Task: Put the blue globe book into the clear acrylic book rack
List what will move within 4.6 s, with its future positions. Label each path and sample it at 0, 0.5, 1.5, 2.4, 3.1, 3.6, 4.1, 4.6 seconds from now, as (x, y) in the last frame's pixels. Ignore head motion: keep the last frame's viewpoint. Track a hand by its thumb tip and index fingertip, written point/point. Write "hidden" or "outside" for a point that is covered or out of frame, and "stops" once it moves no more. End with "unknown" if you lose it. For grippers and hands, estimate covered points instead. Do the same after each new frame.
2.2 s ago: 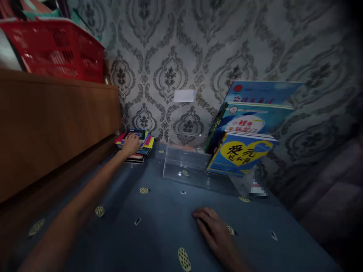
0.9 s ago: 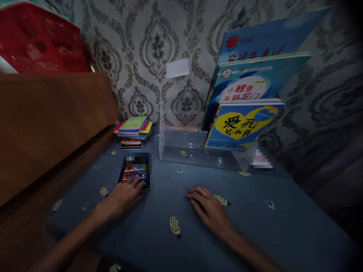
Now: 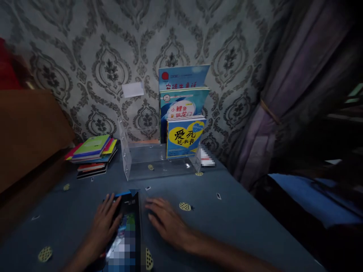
blue globe book: (123, 229) (159, 227) (159, 231) (156, 216) (153, 215) (152, 215) (152, 213) (163, 223)
left hand: (117, 212)/(120, 197) (142, 211)/(149, 193) (146, 212)/(151, 198) (147, 198)/(150, 187) (148, 201)/(151, 193) (147, 203)/(151, 194) (142, 196)/(146, 189) (145, 198)/(148, 193)
right hand: (150, 217)/(143, 208) (151, 214)/(149, 195) (158, 206)/(158, 191) (162, 206)/(160, 190) (154, 225)/(151, 204) (154, 227)/(149, 205) (153, 228)/(149, 207) (156, 218)/(154, 204)

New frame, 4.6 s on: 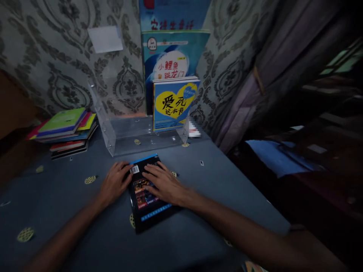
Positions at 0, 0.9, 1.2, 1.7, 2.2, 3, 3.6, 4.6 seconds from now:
blue globe book: (151, 190) (164, 198) (165, 198) (168, 196) (166, 197) (163, 189) (166, 197) (163, 196)
left hand: (132, 171)/(134, 166) (139, 177)/(145, 171) (142, 173)/(146, 171) (152, 170)/(157, 168) (153, 169)/(157, 168) (156, 166)/(164, 162) (159, 165)/(166, 161) (162, 166)/(167, 159)
right hand: (144, 187)/(141, 176) (145, 189)/(142, 171) (151, 183)/(150, 168) (157, 183)/(154, 167) (159, 178)/(156, 166) (165, 172)/(159, 164) (166, 170)/(161, 164) (171, 178)/(164, 169)

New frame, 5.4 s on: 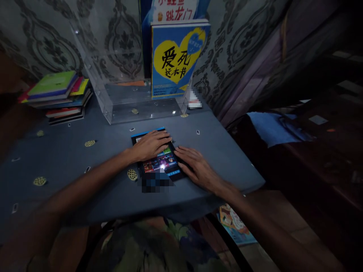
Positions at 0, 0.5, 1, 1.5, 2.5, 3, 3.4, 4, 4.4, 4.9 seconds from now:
blue globe book: (157, 156) (156, 157) (157, 160) (158, 160) (156, 169) (155, 186) (151, 141) (151, 149) stops
left hand: (168, 146)/(172, 140) (169, 153)/(176, 147) (176, 180)/(186, 173) (173, 201)/(185, 185) (139, 221)/(151, 195) (129, 219)/(147, 212) (125, 110)/(122, 120) (128, 134)/(131, 133) (129, 138)/(134, 134) (135, 136)/(138, 132)
right hand: (179, 164)/(171, 153) (183, 175)/(175, 160) (182, 181)/(181, 154) (183, 184)/(178, 160) (181, 197)/(176, 171) (194, 198)/(181, 184) (168, 140)/(170, 142) (155, 140)/(151, 136) (121, 144)/(123, 129) (160, 128)/(155, 121)

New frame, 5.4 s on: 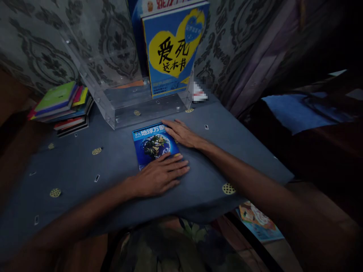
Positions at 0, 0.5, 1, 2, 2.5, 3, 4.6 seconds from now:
blue globe book: (156, 150) (145, 153) (145, 154) (146, 157) (148, 150) (148, 149) (147, 137)
left hand: (178, 179)/(188, 168) (169, 172)/(171, 166) (165, 155)/(159, 152) (142, 151)/(141, 146) (153, 177)/(155, 162) (152, 170)/(153, 164) (127, 125)/(128, 121)
right hand: (164, 129)/(159, 122) (168, 122)/(164, 124) (169, 120)/(167, 128) (163, 135)/(168, 143) (164, 133)/(159, 125) (159, 143)/(157, 133) (161, 138)/(160, 127)

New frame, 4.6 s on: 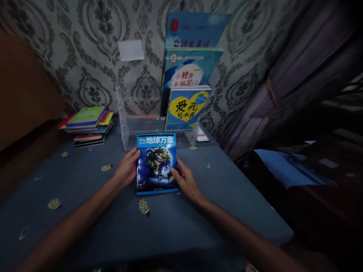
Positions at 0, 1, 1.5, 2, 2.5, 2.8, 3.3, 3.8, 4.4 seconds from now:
blue globe book: (157, 163) (167, 153) (166, 150) (187, 115) (188, 120) (188, 120) (187, 120) (182, 127) (183, 126)
left hand: (144, 150)/(145, 146) (150, 157)/(149, 154) (151, 155)/(150, 145) (167, 123)/(167, 112) (170, 128)/(171, 118) (171, 127)/(173, 118) (171, 125)/(172, 118) (166, 127)/(165, 123) (166, 127)/(167, 127)
right hand: (170, 167)/(169, 156) (183, 161)/(179, 161) (184, 159)/(179, 155) (202, 122)/(197, 122) (201, 125)/(197, 127) (200, 125)/(196, 126) (199, 124)/(196, 125) (196, 128)/(196, 121) (198, 125)/(195, 120)

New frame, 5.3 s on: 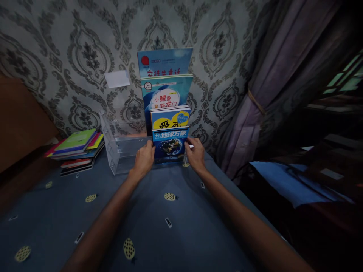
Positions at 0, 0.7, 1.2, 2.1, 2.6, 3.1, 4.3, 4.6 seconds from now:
blue globe book: (170, 145) (170, 145) (171, 146) (172, 151) (173, 152) (175, 149) stops
lime green book: (75, 141) (75, 141) (75, 141) (75, 141) (75, 141) (75, 141) (67, 149) (62, 172)
left hand: (153, 147)/(154, 147) (153, 147)/(154, 147) (154, 147)/(153, 147) (157, 153)/(154, 153) (155, 156)/(153, 154) (86, 152)/(85, 149) (71, 159)/(76, 158) (69, 192)/(76, 190)
right hand: (185, 143)/(182, 137) (185, 142)/(182, 138) (190, 146)/(189, 138) (185, 159)/(186, 151) (179, 168)/(180, 158) (173, 173)/(171, 170) (169, 179)/(167, 178) (167, 195)/(164, 187)

